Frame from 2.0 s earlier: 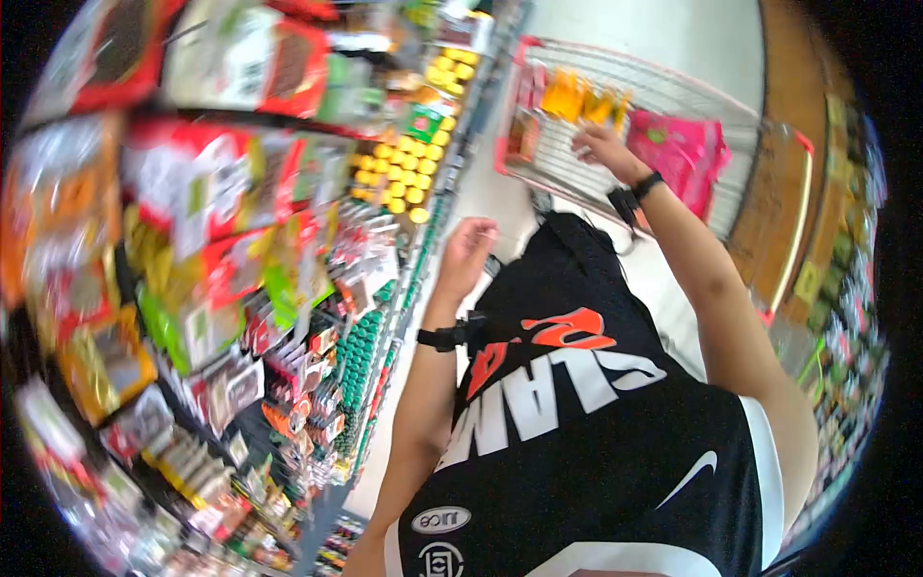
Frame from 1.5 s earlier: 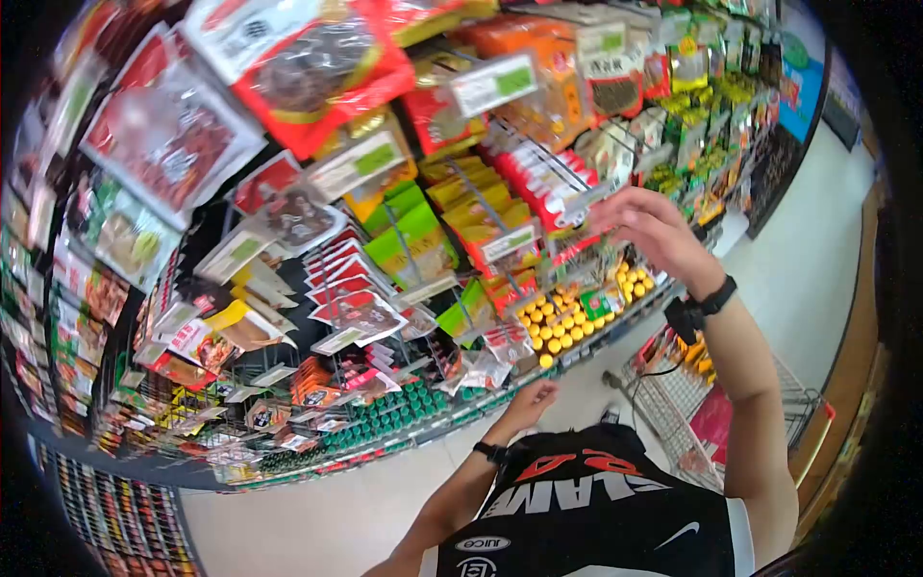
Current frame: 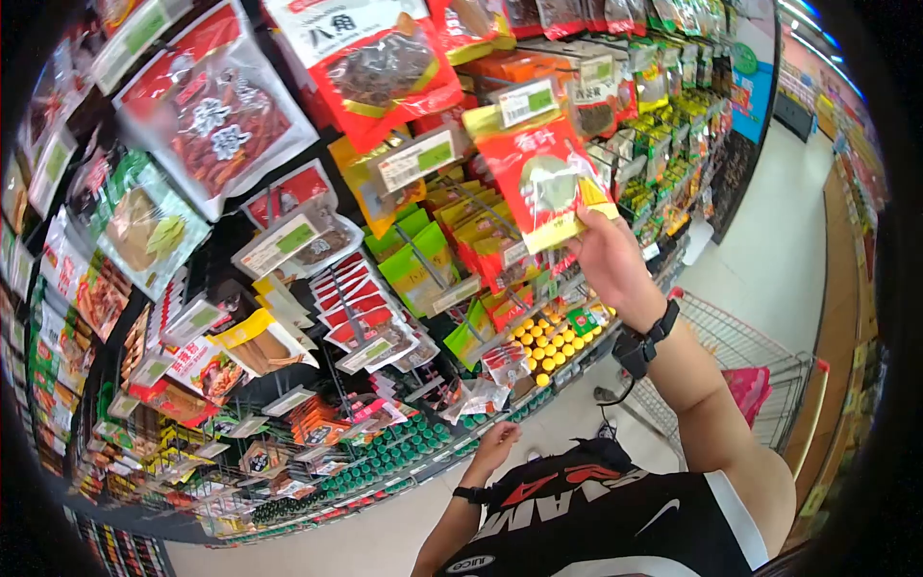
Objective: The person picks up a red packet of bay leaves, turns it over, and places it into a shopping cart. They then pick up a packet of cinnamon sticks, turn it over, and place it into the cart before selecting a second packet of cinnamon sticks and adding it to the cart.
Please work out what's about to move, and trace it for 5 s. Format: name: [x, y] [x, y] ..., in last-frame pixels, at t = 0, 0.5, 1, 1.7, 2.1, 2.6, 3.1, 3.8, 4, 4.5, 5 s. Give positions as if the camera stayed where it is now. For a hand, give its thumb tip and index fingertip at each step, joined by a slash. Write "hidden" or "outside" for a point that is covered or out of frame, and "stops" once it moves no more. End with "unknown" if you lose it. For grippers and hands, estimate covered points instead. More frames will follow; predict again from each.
red and gold bay leaf packet: [541, 170] [534, 352] [560, 366] [561, 384] [560, 394] [558, 404] [565, 391] [624, 351] [645, 343] [721, 334] [687, 373]
left hand: [519, 432]/[518, 429] [542, 410]/[544, 386] [561, 403]/[559, 394] [555, 396]/[553, 388] [555, 404]/[553, 396] [552, 398]/[553, 395] [567, 401]/[565, 393] [621, 406]/[622, 361] [642, 398]/[640, 356] [680, 368]/[679, 359] [688, 362]/[688, 357]
right hand: [584, 209]/[570, 192] [570, 395]/[564, 381] [590, 384]/[583, 370] [571, 383]/[565, 376] [571, 374]/[567, 376] [572, 401]/[566, 390] [578, 392]/[579, 380] [632, 366]/[626, 352] [651, 361]/[648, 353] [725, 345]/[722, 343] [691, 373]/[683, 379]

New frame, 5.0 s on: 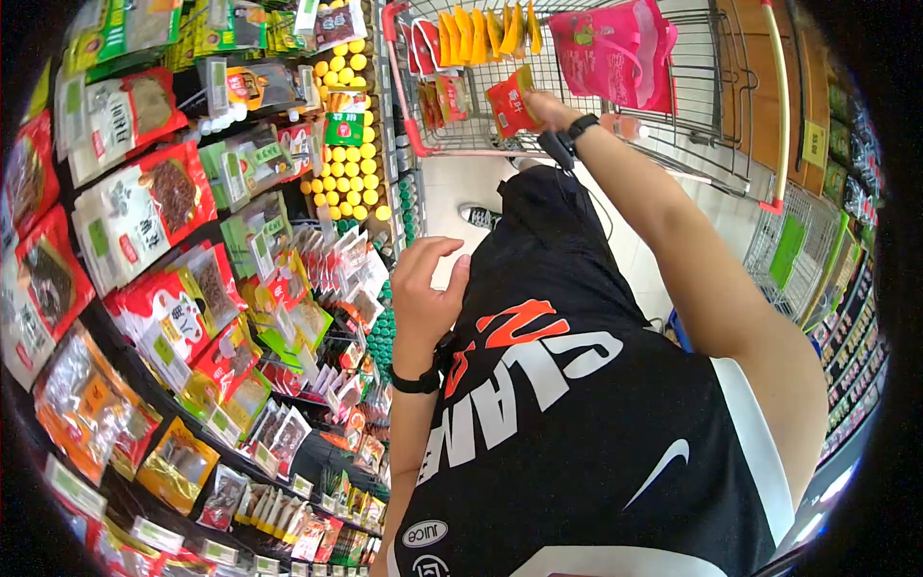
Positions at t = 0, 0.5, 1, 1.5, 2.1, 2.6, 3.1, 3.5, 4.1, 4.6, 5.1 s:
red and gold bay leaf packet: [511, 104] [499, 107] [471, 96] [465, 92] [453, 91] [453, 98] [455, 94] [450, 95] [449, 93] [444, 103] [444, 103]
left hand: [462, 259]/[455, 248] [427, 238]/[419, 228] [417, 248]/[409, 240] [416, 239]/[408, 231] [419, 224]/[410, 216] [432, 215]/[424, 206] [434, 203]/[427, 193] [431, 201]/[424, 191] [430, 200]/[422, 191] [436, 255]/[426, 241] [405, 345]/[394, 332]
right hand: [518, 96]/[514, 104] [503, 101]/[519, 104] [472, 89]/[490, 92] [462, 102]/[469, 108] [443, 100]/[460, 98] [446, 101]/[447, 88] [451, 104]/[458, 102] [447, 100]/[451, 97] [440, 93]/[460, 99] [485, 91]/[488, 96] [280, 236]/[275, 228]

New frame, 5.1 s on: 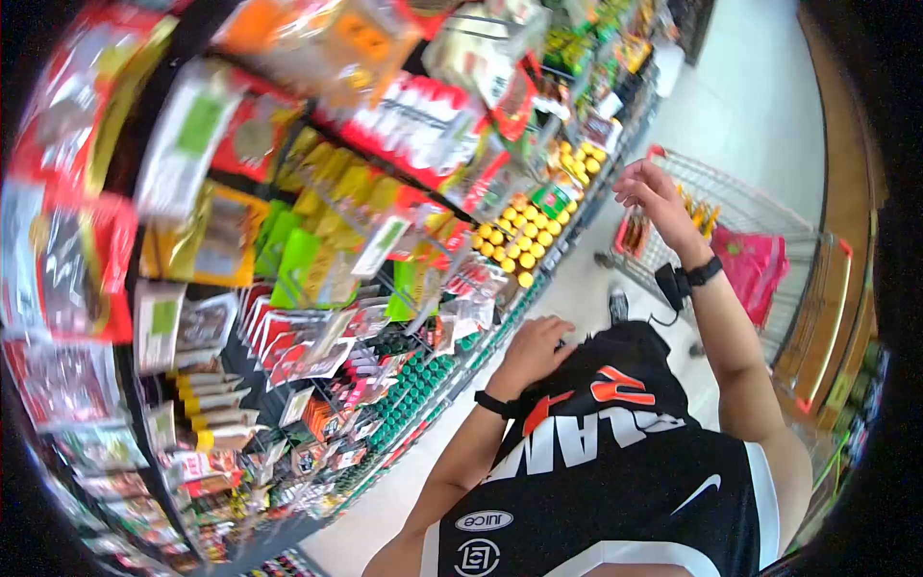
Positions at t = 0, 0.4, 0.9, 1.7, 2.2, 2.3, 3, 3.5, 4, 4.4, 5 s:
red and gold bay leaf packet: [257, 133] [257, 133] [257, 133] [242, 181] [369, 263] [412, 295] [549, 287] [561, 282] [586, 248] [579, 292] [568, 299]
left hand: [572, 345]/[570, 330] [518, 376]/[512, 358] [484, 407]/[474, 390] [510, 389]/[503, 369] [502, 375]/[501, 352] [483, 380]/[483, 355] [553, 334]/[549, 316] [564, 306]/[557, 293] [600, 318]/[572, 277] [580, 323]/[569, 297] [572, 319]/[567, 306]
right hand: [629, 182]/[623, 177] [348, 173]/[325, 188] [269, 120]/[296, 133] [291, 150]/[281, 142] [485, 265]/[458, 252] [506, 300]/[483, 288] [581, 299]/[575, 290] [586, 292]/[586, 278] [583, 291]/[574, 259] [588, 300]/[579, 279] [588, 281]/[573, 275]

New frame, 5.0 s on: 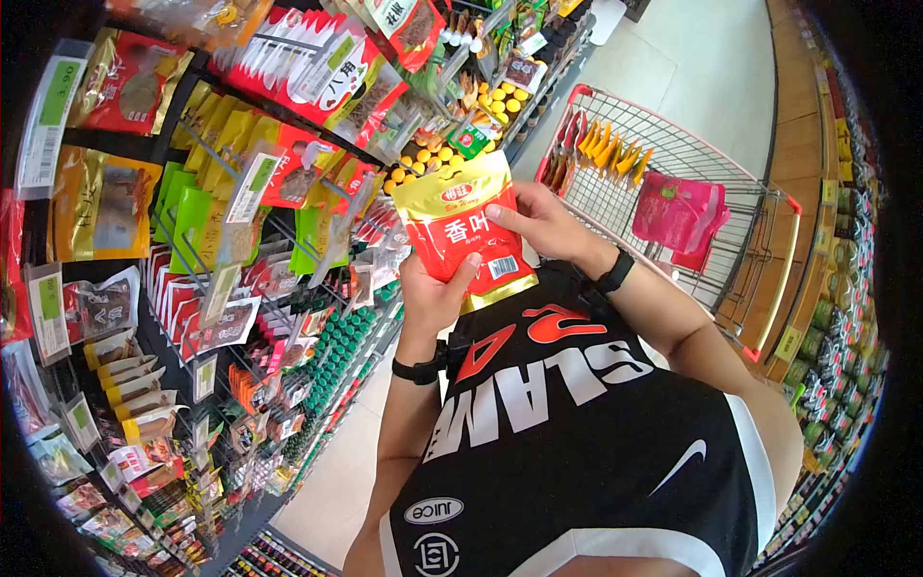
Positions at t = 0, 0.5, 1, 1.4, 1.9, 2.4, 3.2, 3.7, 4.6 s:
red and gold bay leaf packet: [466, 231] [466, 237] [484, 237] [531, 246] [627, 166] [601, 198] [578, 190] [575, 181] [578, 177]
left hand: [475, 255]/[469, 241] [479, 265]/[466, 242] [494, 269]/[483, 248] [523, 271]/[515, 250] [536, 226]/[510, 183] [575, 218]/[562, 186] [575, 222]/[560, 204] [575, 223]/[565, 206] [586, 218]/[580, 203]
right hand: [490, 211]/[475, 206] [479, 212]/[471, 211] [503, 207]/[497, 182] [555, 238]/[555, 232] [643, 165]/[649, 170] [604, 202]/[607, 213] [575, 201]/[579, 203] [571, 181]/[573, 188] [575, 183]/[575, 189]

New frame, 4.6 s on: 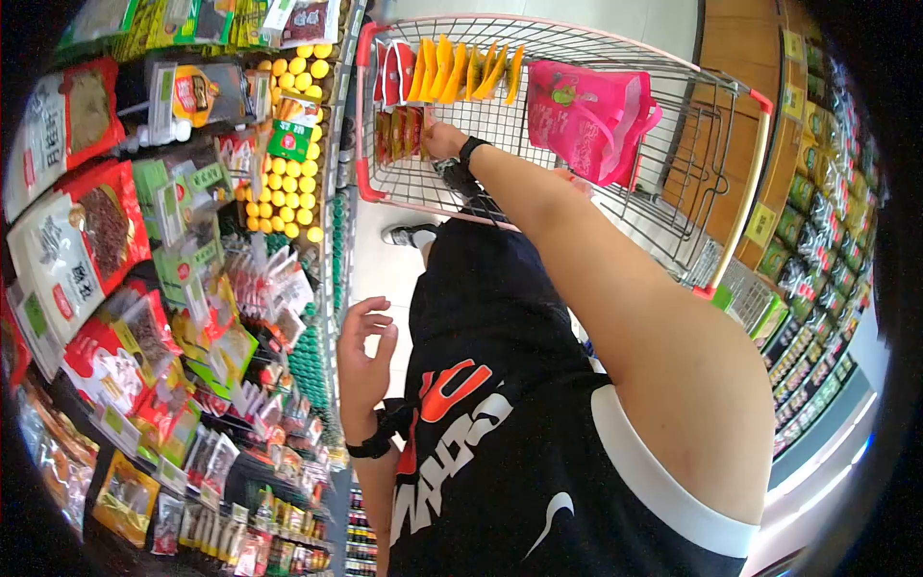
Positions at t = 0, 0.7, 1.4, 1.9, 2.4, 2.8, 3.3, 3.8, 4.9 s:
red and gold bay leaf packet: [85, 485] [85, 485] [85, 485] [85, 485] [74, 457] [129, 559] outside [229, 530] [255, 517]
left hand: [395, 328]/[384, 303] [385, 339]/[374, 314] [312, 408]/[299, 388] [300, 432]/[289, 421] [302, 441]/[293, 432] [297, 434]/[286, 421] [314, 431]/[301, 417] [290, 486]/[276, 480] [293, 501]/[270, 502]
right hand: [423, 146]/[429, 146] [454, 124]/[452, 129] outside/[166, 546] [78, 462]/[77, 452] [62, 430]/[57, 413] [116, 534]/[108, 526] outside [260, 516]/[232, 505] [289, 512]/[268, 496]

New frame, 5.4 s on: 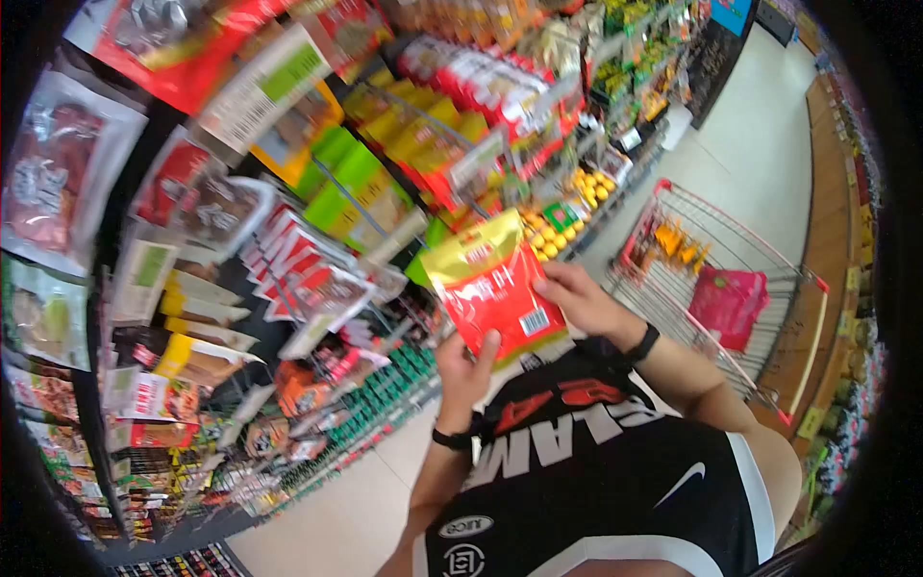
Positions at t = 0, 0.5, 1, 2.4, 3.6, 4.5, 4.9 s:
red and gold bay leaf packet: [495, 291] [508, 294] [507, 298] [716, 250] [662, 268] stops
left hand: [493, 332]/[491, 325] [499, 328]/[499, 319] [516, 330]/[507, 320] [676, 276]/[674, 265] [692, 278]/[688, 271] [694, 272]/[691, 265] [696, 269]/[693, 260]
right hand: [534, 283]/[521, 286] [540, 284]/[534, 298] [546, 306]/[544, 300] [725, 257]/[724, 262] [661, 272]/[658, 279] [655, 276]/[657, 267] [665, 274]/[661, 279]

